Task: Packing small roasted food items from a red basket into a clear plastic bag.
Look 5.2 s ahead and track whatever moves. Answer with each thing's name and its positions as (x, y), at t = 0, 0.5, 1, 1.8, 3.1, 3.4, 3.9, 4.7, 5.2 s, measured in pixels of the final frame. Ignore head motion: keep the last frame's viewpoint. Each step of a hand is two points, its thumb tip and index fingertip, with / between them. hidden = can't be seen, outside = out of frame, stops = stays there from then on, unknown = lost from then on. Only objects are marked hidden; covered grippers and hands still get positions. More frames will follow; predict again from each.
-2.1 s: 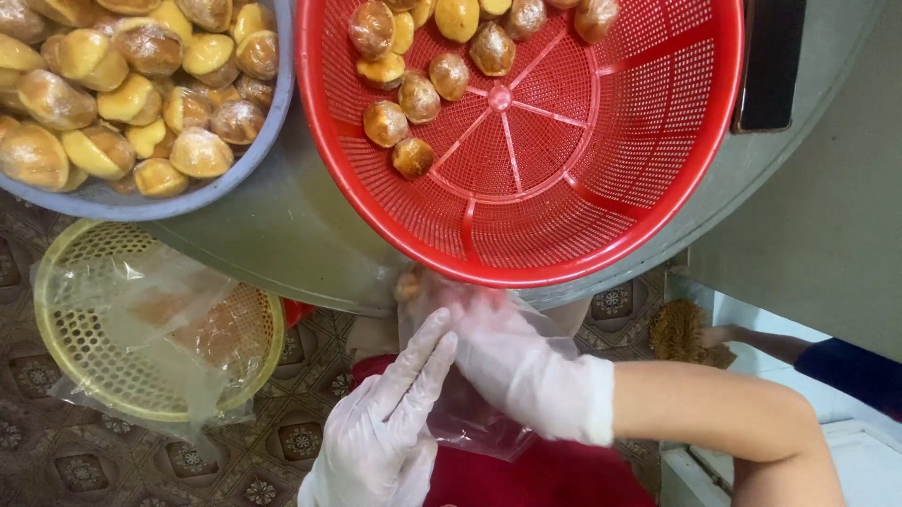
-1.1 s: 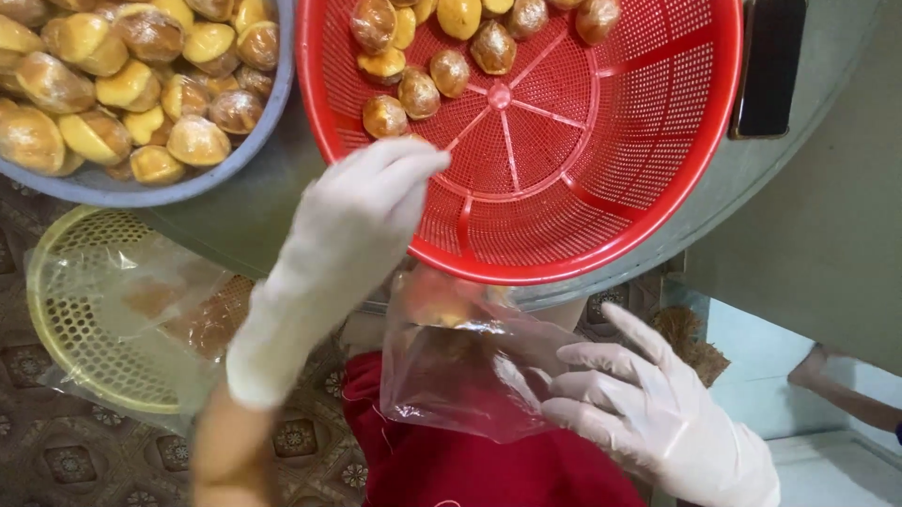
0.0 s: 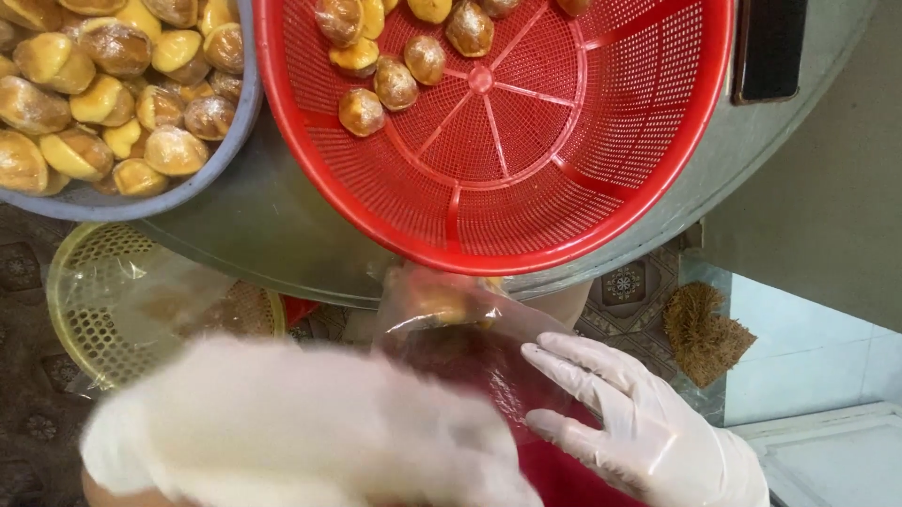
clear plastic bag: (458, 338) (469, 348) (470, 352) (459, 350) (455, 312) (452, 326) (463, 330) (460, 374) (446, 408)
round roasted food piece: (361, 111) (361, 111) (361, 111) (361, 111) (458, 436) hidden hidden hidden hidden
left hand: outside/(587, 477) (443, 321)/(441, 323) (422, 281)/(425, 268) (390, 217)/(349, 233) (467, 463)/(522, 388) (479, 392)/(506, 351) (402, 324)/(449, 300) (420, 363)/(424, 284) (402, 126)/(428, 105)
right hand: (555, 432)/(525, 409) (553, 458)/(519, 418) (542, 484)/(515, 430) (550, 449)/(526, 426) (556, 448)/(523, 424) (540, 456)/(509, 445) (519, 439)/(498, 445) (530, 468)/(511, 453) outside/(484, 492)

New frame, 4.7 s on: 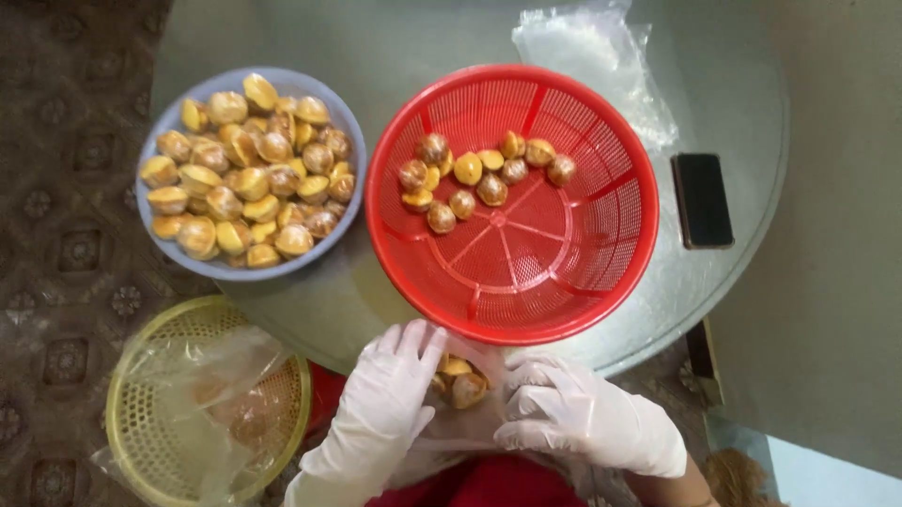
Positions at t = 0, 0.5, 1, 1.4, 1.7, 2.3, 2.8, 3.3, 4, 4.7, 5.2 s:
clear plastic bag: (462, 394) (451, 375) (448, 370) (452, 370) (457, 357) (446, 394) (440, 381) (460, 383) (454, 367) (444, 355) (442, 372)
round roasted food piece: (462, 204) (462, 204) (458, 203) (454, 201) (469, 401) hidden hidden hidden hidden hidden hidden
round roasted food piece: (441, 218) (441, 218) (441, 218) (441, 218) (441, 218) (441, 218) (441, 218) (441, 218) (452, 258) (432, 385) hidden
left hand: (430, 413)/(441, 333) (439, 225)/(456, 217) (452, 225)/(466, 217) (459, 227)/(483, 183) (473, 428)/(477, 413) (443, 387)/(450, 363) (389, 392)/(375, 398) (399, 390)/(407, 409) (413, 392)/(421, 394) (411, 380)/(418, 388) (391, 389)/(404, 399)
right hand: (509, 438)/(496, 435) (490, 454)/(474, 453) (493, 441)/(471, 431) (553, 410)/(559, 367) (497, 444)/(484, 438) (500, 452)/(475, 447) (522, 405)/(498, 414) (472, 282)/(452, 258) (431, 254)/(435, 238) (415, 393)/(417, 393) (426, 359)/(431, 356)

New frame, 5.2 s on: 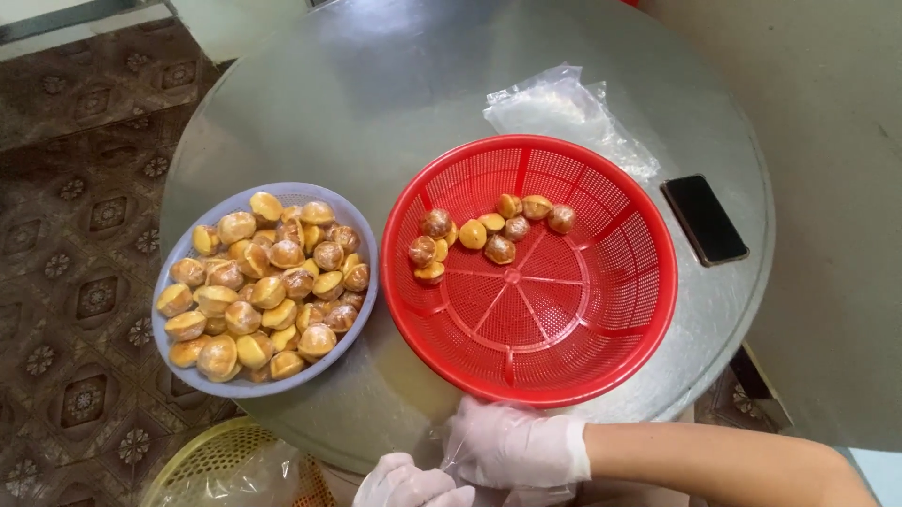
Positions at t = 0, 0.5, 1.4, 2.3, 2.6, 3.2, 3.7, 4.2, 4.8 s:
clear plastic bag: (500, 453) (513, 449) hidden hidden (519, 454) (500, 453) (508, 434) (527, 448) (524, 441)
round roasted food piece: (499, 249) (499, 249) (493, 254) (512, 288) (548, 380) (518, 426) (498, 457) (533, 464) (530, 458)
round roasted food piece: (561, 218) (561, 218) (561, 218) (561, 218) (561, 218) (561, 218) (561, 218) (561, 223) (558, 238)
right hand: (473, 443)/(476, 438) (601, 495)/(612, 496) (493, 281)/(478, 259) (507, 293)/(486, 282) (545, 394)/(504, 392) (504, 470)/(525, 478) (584, 390)/(503, 352) (558, 232)/(558, 198) (554, 251)/(554, 242)

